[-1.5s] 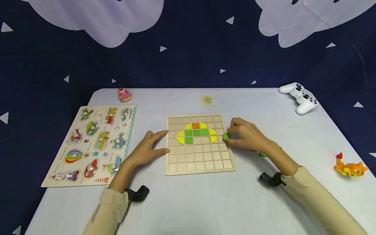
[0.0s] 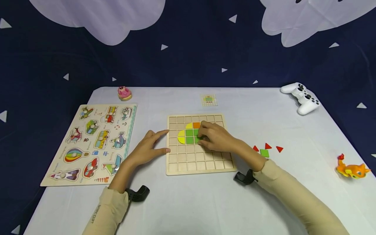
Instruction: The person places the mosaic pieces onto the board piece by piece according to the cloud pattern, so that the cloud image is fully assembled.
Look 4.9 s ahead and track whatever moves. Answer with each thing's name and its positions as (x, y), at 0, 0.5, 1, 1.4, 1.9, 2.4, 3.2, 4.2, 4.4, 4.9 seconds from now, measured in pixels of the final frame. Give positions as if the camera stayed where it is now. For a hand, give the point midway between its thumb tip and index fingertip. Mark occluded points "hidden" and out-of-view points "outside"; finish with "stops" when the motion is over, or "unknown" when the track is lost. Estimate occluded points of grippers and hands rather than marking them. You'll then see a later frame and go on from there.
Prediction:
green square tile: (264, 153) (264, 153) (265, 153) (265, 153) (265, 153) (264, 152) (237, 147) (213, 142) (209, 141) (206, 139)
right hand: (199, 142) (200, 142) (228, 143) (253, 149) (266, 155) (265, 154) (240, 149) (213, 144) (210, 142) (207, 141)

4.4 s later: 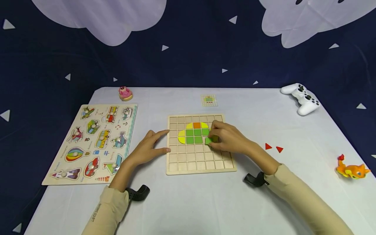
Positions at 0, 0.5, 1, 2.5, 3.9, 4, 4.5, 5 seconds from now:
red triangle tile: hidden hidden hidden (254, 149) (195, 147) (192, 149) stops
right hand: (210, 142) (207, 141) (226, 140) (256, 150) (195, 149) (193, 149) stops

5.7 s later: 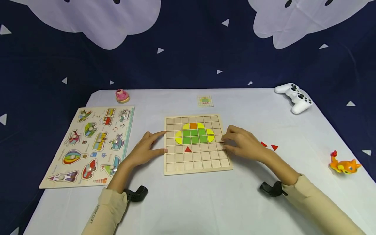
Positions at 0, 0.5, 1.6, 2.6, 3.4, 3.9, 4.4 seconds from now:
red triangle tile: (264, 144) (264, 144) (256, 144) (210, 145) (196, 148) stops
right hand: (223, 145) (259, 143) (259, 145) (211, 147) (197, 149) (196, 150) (206, 149)

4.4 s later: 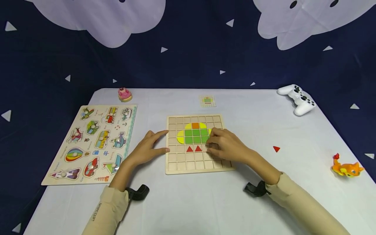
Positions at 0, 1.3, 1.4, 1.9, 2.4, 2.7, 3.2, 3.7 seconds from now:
red triangle tile: (276, 149) (276, 148) (276, 148) (277, 148) (275, 148) (263, 146) (236, 145) hidden
right hand: (208, 149) (277, 149) (277, 148) (279, 150) (277, 150) (265, 148) (237, 146) unknown

